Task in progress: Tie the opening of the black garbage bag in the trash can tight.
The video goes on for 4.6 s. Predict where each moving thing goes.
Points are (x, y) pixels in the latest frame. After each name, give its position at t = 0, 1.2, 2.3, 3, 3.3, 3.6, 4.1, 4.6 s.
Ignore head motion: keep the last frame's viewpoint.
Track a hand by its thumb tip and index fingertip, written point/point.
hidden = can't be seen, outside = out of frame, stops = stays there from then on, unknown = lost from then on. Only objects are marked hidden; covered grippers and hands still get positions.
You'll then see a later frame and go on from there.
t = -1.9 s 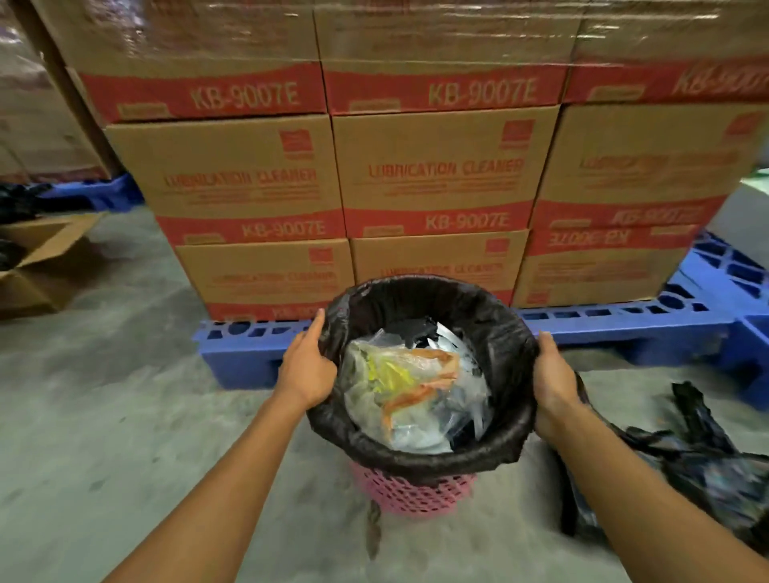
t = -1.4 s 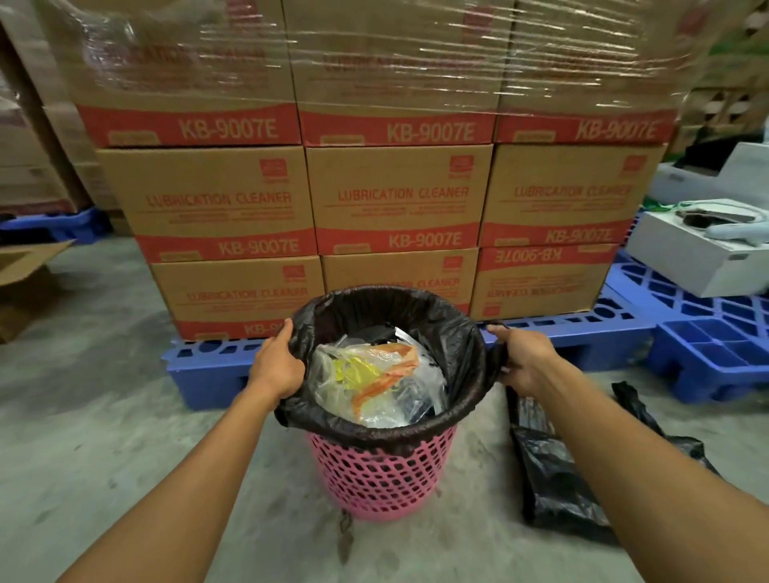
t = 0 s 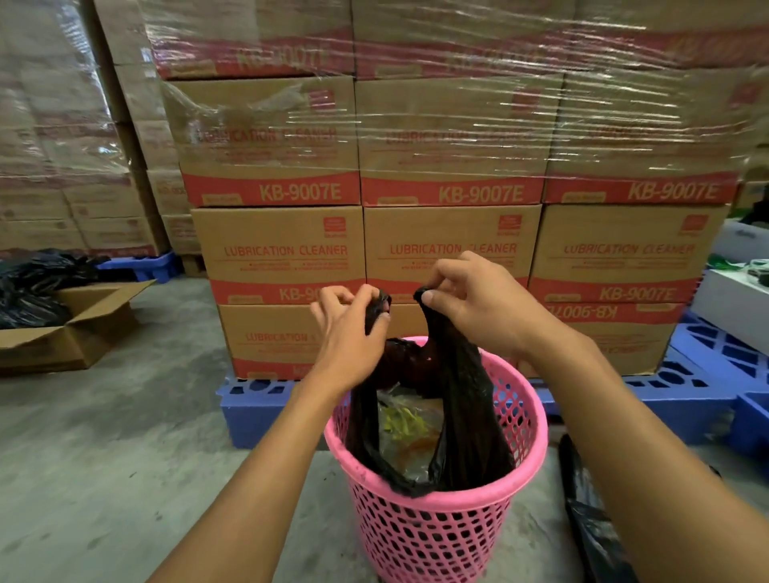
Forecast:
filled black garbage bag: (433, 415) (442, 427) (434, 429) (427, 436) stops
left hand: (385, 314)/(379, 307) (419, 314)/(416, 295) (415, 322)/(418, 354) (400, 385)/(417, 361) (391, 372)/(409, 327) (406, 370)/(408, 349) (383, 396)/(373, 399) (384, 369)/(392, 394)
right hand: (420, 290)/(427, 297) (430, 341)/(428, 351) (427, 337)/(432, 344) (426, 391)/(428, 394) (425, 341)/(411, 332) (417, 335)/(397, 364) (467, 347)/(458, 352) (472, 330)/(464, 342)

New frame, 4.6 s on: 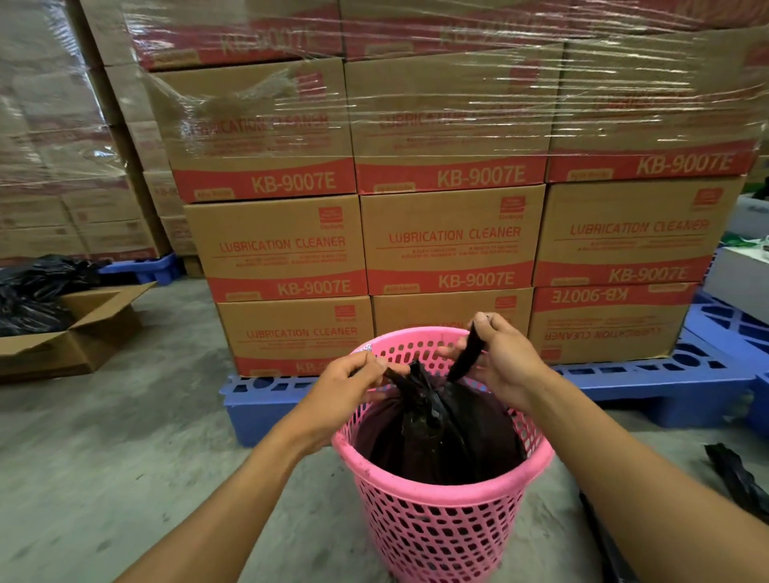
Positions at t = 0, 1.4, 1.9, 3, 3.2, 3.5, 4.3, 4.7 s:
filled black garbage bag: (439, 430) (443, 440) (445, 438) (462, 444) (461, 443) (452, 443) (449, 449) (449, 453)
left hand: (385, 361)/(395, 387) (385, 357)/(394, 383) (400, 335)/(415, 346) (460, 390)/(456, 396) (455, 375)/(444, 400) (431, 378)/(437, 382) (408, 398)/(413, 364) (416, 397)/(427, 393)
right hand: (476, 317)/(468, 330) (455, 370)/(444, 375) (429, 346)/(419, 359) (461, 335)/(440, 331) (465, 322)/(446, 329) (486, 348)/(471, 357) (438, 389)/(417, 392) (434, 401)/(417, 402)

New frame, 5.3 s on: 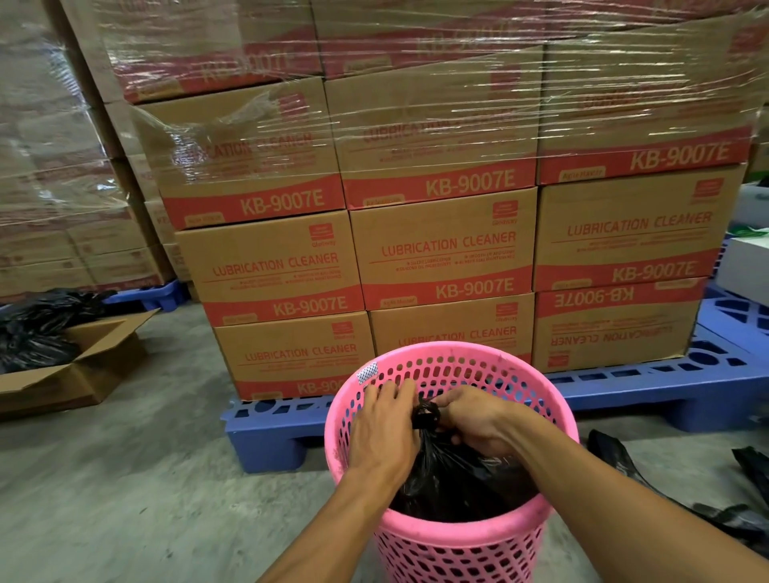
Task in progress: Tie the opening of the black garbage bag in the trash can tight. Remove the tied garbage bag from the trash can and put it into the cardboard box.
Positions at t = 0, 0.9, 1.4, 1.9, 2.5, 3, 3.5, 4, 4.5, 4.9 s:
filled black garbage bag: (451, 478) (446, 466) (427, 466) (454, 404) (325, 306) (97, 123) outside outside outside (17, 257)
pink plastic trash can: (453, 519) (453, 519) (463, 515) (465, 538) (436, 430) stops
left hand: (409, 418)/(413, 397) (401, 432)/(399, 433) (343, 439)/(354, 391) (356, 415)/(357, 386) (195, 282)/(183, 266) outside outside outside outside outside
right hand: (438, 418)/(419, 429) (444, 424)/(433, 400) (444, 451)/(421, 435) (483, 336)/(464, 328) (334, 206)/(315, 197) outside outside outside outside outside/(3, 214)

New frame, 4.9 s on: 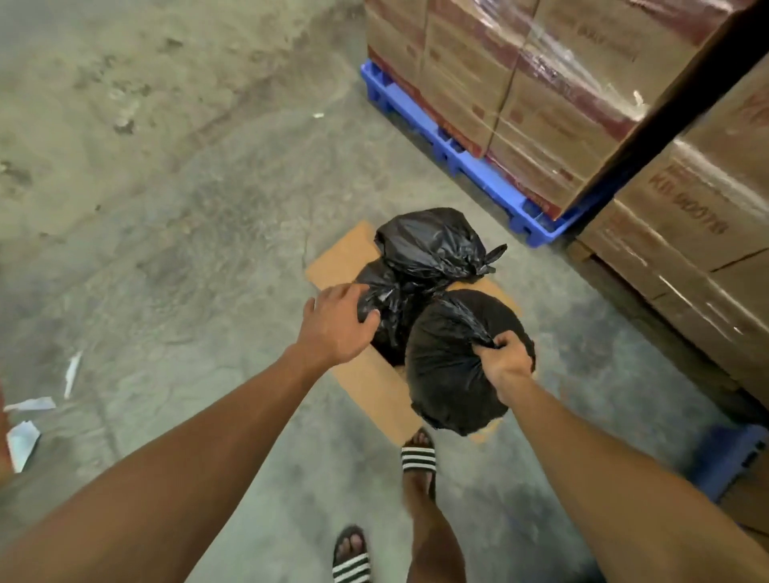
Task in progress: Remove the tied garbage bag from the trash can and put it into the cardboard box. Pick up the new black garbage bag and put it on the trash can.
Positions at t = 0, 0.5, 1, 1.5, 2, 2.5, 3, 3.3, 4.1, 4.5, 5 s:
filled black garbage bag: (463, 358) (448, 342) (442, 344) stops
left hand: (376, 309)/(365, 288) (397, 320)/(388, 304) (418, 335)/(408, 307) outside unknown
right hand: (477, 342)/(493, 349) (438, 353)/(449, 354) (495, 353)/(517, 348) outside unknown

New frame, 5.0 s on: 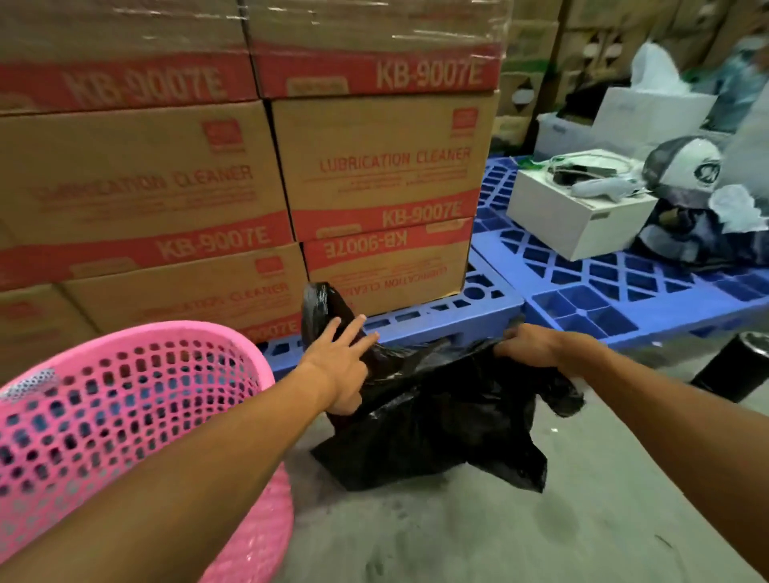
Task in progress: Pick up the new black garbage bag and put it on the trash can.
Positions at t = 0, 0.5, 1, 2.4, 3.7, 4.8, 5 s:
empty black garbage bag: (439, 409) (439, 386) (306, 271) (29, 343) (150, 467) (205, 427) (221, 423)
pink plastic trash can: (144, 457) (144, 457) (144, 457) (144, 457) (144, 457) (185, 496) (179, 507)
left hand: (359, 387)/(354, 375) (319, 329)/(342, 293) (227, 150)/(249, 100) (6, 171)/(37, 176) outside/(47, 446) (101, 372)/(82, 355) (121, 361)/(102, 377)
right hand: (495, 350)/(491, 354) (471, 288)/(436, 280) (309, 154)/(330, 91) (78, 160)/(40, 146) (210, 353)/(204, 334) (263, 341)/(271, 347) (276, 333)/(286, 347)

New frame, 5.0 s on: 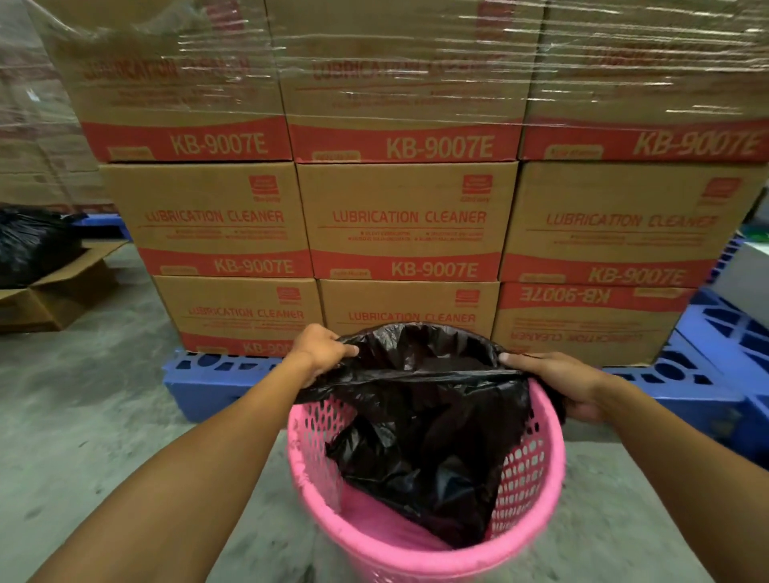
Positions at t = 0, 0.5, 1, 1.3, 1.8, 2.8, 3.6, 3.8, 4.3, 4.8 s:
empty black garbage bag: (430, 427) (416, 424) (418, 413) (432, 410) (430, 429) (427, 432) (425, 434) (418, 427) (418, 436) (415, 433)
pink plastic trash can: (427, 487) (421, 545) stops
left hand: (359, 350)/(341, 358) (336, 395)/(343, 368) (312, 487)/(311, 437) (341, 498)/(325, 486) (328, 502)/(334, 509) (306, 392)/(309, 376) (409, 428)/(414, 389) (370, 493)/(349, 449) (392, 506)/(379, 467) (388, 416)/(383, 392)
right hand: (496, 362)/(493, 377) (489, 393)/(469, 330) (531, 478)/(530, 431) (546, 487)/(560, 476) (551, 523)/(535, 490) (552, 381)/(540, 376) (439, 408)/(419, 357) (488, 438)/(522, 414) (443, 419)/(406, 385) (434, 431)/(435, 408)

